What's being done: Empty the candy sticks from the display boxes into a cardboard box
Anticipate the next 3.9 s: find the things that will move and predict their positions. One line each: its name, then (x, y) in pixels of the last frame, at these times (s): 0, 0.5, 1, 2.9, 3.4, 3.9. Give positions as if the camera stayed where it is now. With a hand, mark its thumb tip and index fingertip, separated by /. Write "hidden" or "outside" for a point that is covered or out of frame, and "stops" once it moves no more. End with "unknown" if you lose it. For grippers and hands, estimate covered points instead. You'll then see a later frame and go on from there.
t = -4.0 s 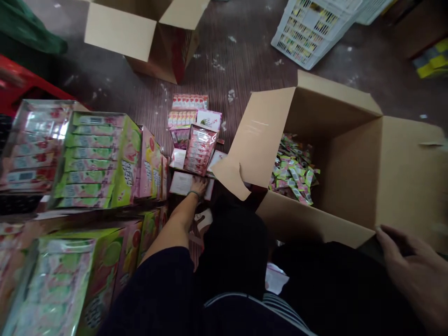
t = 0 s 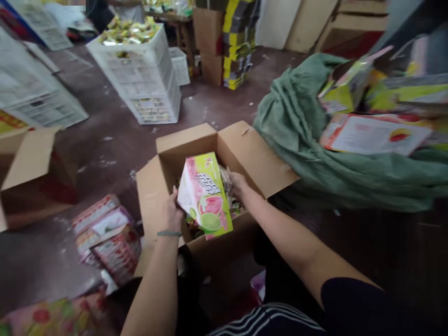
green and pink candy display box: hidden (199, 197) (206, 187) hidden outside hidden
red and orange candy display box: (118, 254) (118, 254) (118, 254) hidden hidden (130, 255)

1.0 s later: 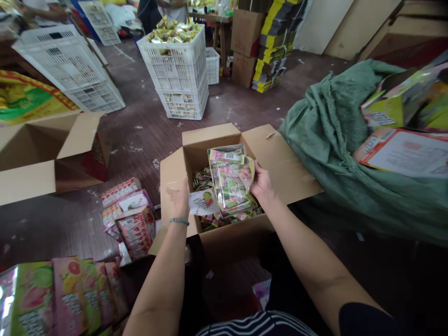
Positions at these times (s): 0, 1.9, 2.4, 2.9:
green and pink candy display box: (230, 180) hidden outside hidden
left hand: (189, 176)/(168, 181) (213, 191)/(211, 191) (213, 187)/(208, 188) (143, 243)/(145, 242)

